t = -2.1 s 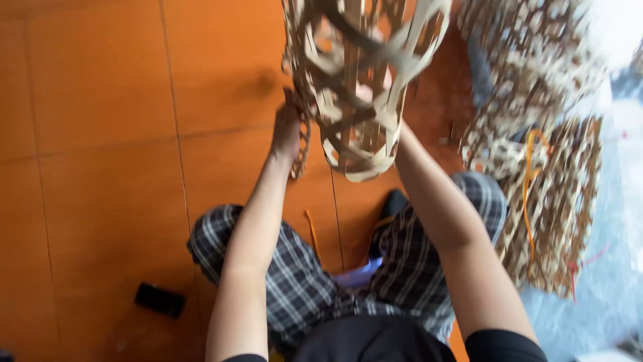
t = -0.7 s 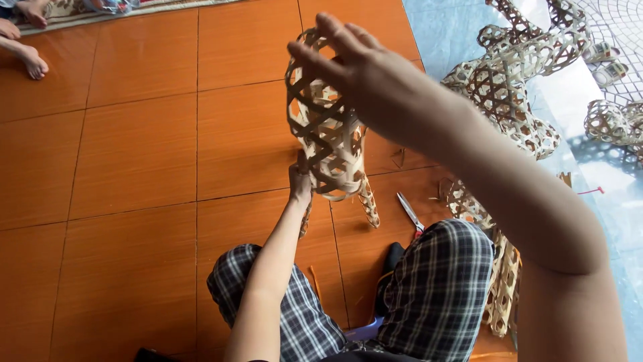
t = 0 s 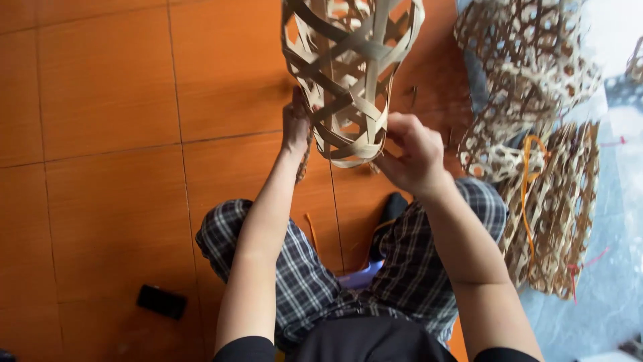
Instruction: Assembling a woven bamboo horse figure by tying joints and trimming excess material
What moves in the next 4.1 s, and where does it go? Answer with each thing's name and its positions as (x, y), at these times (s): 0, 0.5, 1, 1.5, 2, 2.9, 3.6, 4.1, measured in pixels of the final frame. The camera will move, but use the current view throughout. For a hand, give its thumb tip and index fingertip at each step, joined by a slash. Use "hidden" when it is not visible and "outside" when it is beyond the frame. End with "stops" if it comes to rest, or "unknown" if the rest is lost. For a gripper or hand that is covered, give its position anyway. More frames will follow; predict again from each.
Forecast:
woven bamboo horse figure: (344, 80) (350, 121) (363, 113) (372, 116) (325, 91) (284, 50) (314, 73) (331, 77)
orange tying strip: (312, 233) (312, 233) (312, 233) (312, 233) (312, 233) (402, 175) (393, 204) (378, 184)
left hand: (296, 84)/(308, 111) (295, 101)/(309, 122) (296, 94)/(317, 116) (297, 96)/(314, 119) (297, 91)/(315, 90) (301, 102)/(309, 101) (324, 117)/(326, 114) (337, 125)/(339, 121)
right hand: (363, 147)/(377, 125) (367, 118)/(367, 93) (371, 109)/(372, 94) (369, 87)/(369, 83) (385, 75)/(379, 61) (364, 119)/(362, 113) (353, 129)/(357, 126) (353, 127)/(351, 131)

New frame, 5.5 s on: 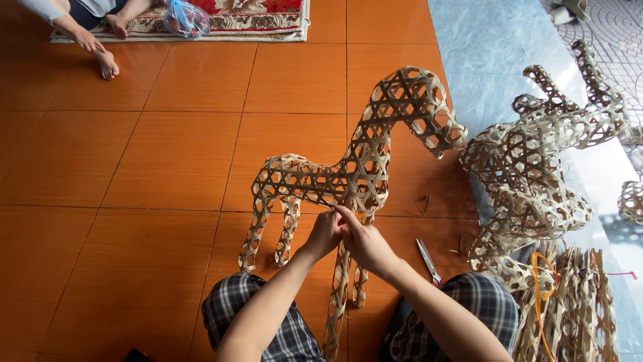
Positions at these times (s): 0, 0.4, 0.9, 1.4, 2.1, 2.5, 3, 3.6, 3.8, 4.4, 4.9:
woven bamboo horse figure: (347, 181) (345, 179) (344, 178) (347, 178) (343, 181) (341, 183) (340, 184) (339, 185) (339, 185) (339, 189) (335, 192)
orange tying strip: hidden (375, 277) (394, 268) (355, 277) (383, 256) (348, 272) (372, 248) (387, 226) (383, 225) (402, 249) (398, 244)
left hand: (351, 222)/(351, 222) (349, 220)/(352, 218) (350, 213)/(352, 217) (344, 213)/(342, 219) (345, 217)/(339, 225) (340, 220)/(343, 220) (342, 227)/(346, 223) (342, 223)/(346, 221) (342, 223)/(345, 215) (340, 233)/(341, 226) (335, 237)/(331, 243)
right hand: (346, 227)/(336, 203) (359, 216)/(355, 213) (353, 220)/(347, 206) (357, 216)/(356, 215) (353, 220)/(349, 219) (346, 230)/(347, 225) (341, 231)/(342, 232) (346, 223)/(342, 222) (346, 223)/(345, 223) (346, 228)/(344, 229) (353, 226)/(353, 216)

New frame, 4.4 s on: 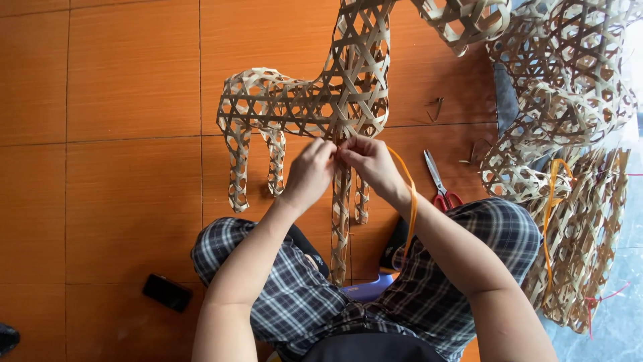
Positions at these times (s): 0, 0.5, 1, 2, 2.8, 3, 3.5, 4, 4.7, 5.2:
woven bamboo horse figure: (332, 101) (327, 103) (329, 98) (311, 76) (279, 89) (279, 88) (289, 76) (296, 81) (315, 169) (315, 169)
red-handled scissors: (440, 188) (440, 188) (440, 188) (440, 188) (440, 188) (428, 192) (374, 223) (266, 226) (244, 296) (265, 307)
orange tying strip: (412, 191) (407, 184) (404, 201) (406, 198) (337, 230) (313, 262) (322, 269) (318, 252) (321, 203) (318, 207)
left hand: (335, 154)/(336, 146) (329, 158)/(326, 166) (346, 182)/(332, 153) (321, 162)/(313, 154) (305, 152)/(300, 163) (303, 149)/(302, 160) (312, 144)/(309, 156) (319, 149)/(320, 153) (291, 55)/(288, 46) (304, 76)/(304, 95)
right hand: (342, 152)/(339, 154) (350, 148)/(350, 135) (334, 159)/(330, 149) (331, 170)/(359, 179) (445, 173)/(438, 169) (440, 178)/(441, 165) (418, 193)/(414, 176) (341, 159)/(350, 172) (355, 167)/(340, 167) (354, 177)/(347, 175)

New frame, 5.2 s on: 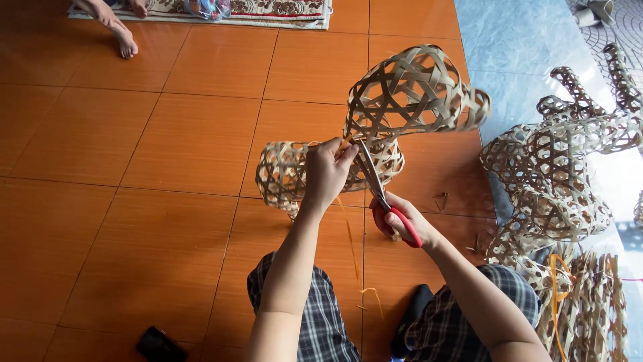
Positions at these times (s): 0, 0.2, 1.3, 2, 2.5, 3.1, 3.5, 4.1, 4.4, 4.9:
woven bamboo horse figure: (357, 156) (357, 156) (357, 156) (357, 156) (357, 156) (357, 156) (357, 156) (392, 169) (394, 170) (411, 161)
red-handled scissors: (384, 203) (392, 199) (398, 198) (395, 206) (442, 260) (446, 257) stops
orange tying strip: (352, 241) (356, 254) (370, 260) (365, 269) (359, 282) (378, 292) (423, 302) (378, 232) (378, 233) (393, 284)
left hand: (355, 146)/(353, 157) (353, 152)/(357, 163) (368, 159)/(370, 167) (367, 166)/(372, 161) (364, 197)/(361, 201) (369, 225)/(370, 230) (360, 247)/(359, 247) (372, 196)/(370, 191) (394, 194)/(383, 195) (385, 186)/(390, 194)
right hand: (386, 213)/(377, 218) (395, 214)/(386, 216) (381, 205)/(386, 213) (378, 219)/(387, 206) (432, 265)/(442, 264) (357, 260)/(349, 254) (377, 248)/(393, 244) (365, 241)/(380, 242) (365, 243)/(381, 246) (358, 238)/(374, 240)

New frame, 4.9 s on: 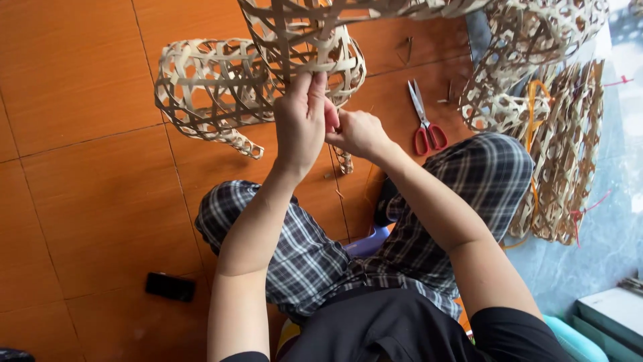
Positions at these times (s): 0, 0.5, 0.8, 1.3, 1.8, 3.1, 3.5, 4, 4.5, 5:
woven bamboo horse figure: (291, 65) (272, 58) (261, 61) (242, 83) (247, 88) (225, 99) (216, 110) (225, 104) (242, 99) (238, 95)
orange tying strip: (370, 176) (340, 114) (338, 93) (460, 126) (384, 139) (326, 102) (336, 181) (294, 196) (309, 200) (309, 208)
left hand: (320, 76)/(333, 83) (312, 75)/(324, 63) (308, 73)/(312, 51) (309, 78)/(323, 83) (312, 82)/(317, 69) (319, 97)/(317, 100) (320, 108)/(319, 113) (320, 109)/(312, 121) (309, 106)/(308, 102) (332, 111)/(330, 115)
right hand: (320, 139)/(341, 134) (350, 126)/(356, 134) (359, 104)/(348, 90) (318, 63)/(323, 72) (342, 72)/(327, 71) (332, 113)/(316, 76) (330, 97)/(310, 93) (320, 106)/(316, 112) (322, 103)/(314, 103) (337, 73)/(340, 76)

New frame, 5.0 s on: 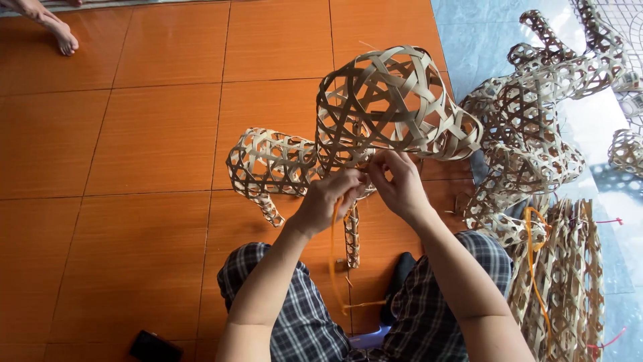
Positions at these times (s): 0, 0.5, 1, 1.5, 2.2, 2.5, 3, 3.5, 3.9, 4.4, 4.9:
woven bamboo horse figure: (334, 151) (346, 156) (346, 151) (343, 149) (342, 150) (342, 147) (341, 151) (339, 148) (338, 151) (322, 157) (329, 154)
red-handled scissors: (430, 239) (430, 239) (430, 239) (430, 239) (430, 239) (430, 239) (430, 239) (430, 239) (430, 239) (430, 228) (507, 231)
orange tying strip: (333, 261) (338, 262) (363, 270) (446, 240) (448, 210) (456, 225) (471, 238) (450, 243) (447, 259) (418, 249) (398, 281)
left hand: (365, 189)/(362, 191) (368, 193)/(371, 194) (370, 178)/(371, 177) (366, 179)/(367, 178) (363, 175)/(368, 155) (353, 169)/(358, 166) (352, 182)/(350, 184) (363, 190)/(347, 192) (344, 185)/(336, 196) (345, 198)/(339, 201) (348, 182)/(344, 182)
right hand: (372, 165)/(373, 168) (380, 188)/(381, 187) (378, 179)/(376, 177) (394, 193)/(383, 191) (368, 175)/(364, 169) (366, 179)/(359, 176) (386, 159)/(387, 162) (363, 207)/(358, 203) (448, 225)/(432, 220) (445, 208)/(439, 202) (502, 241)/(494, 229)

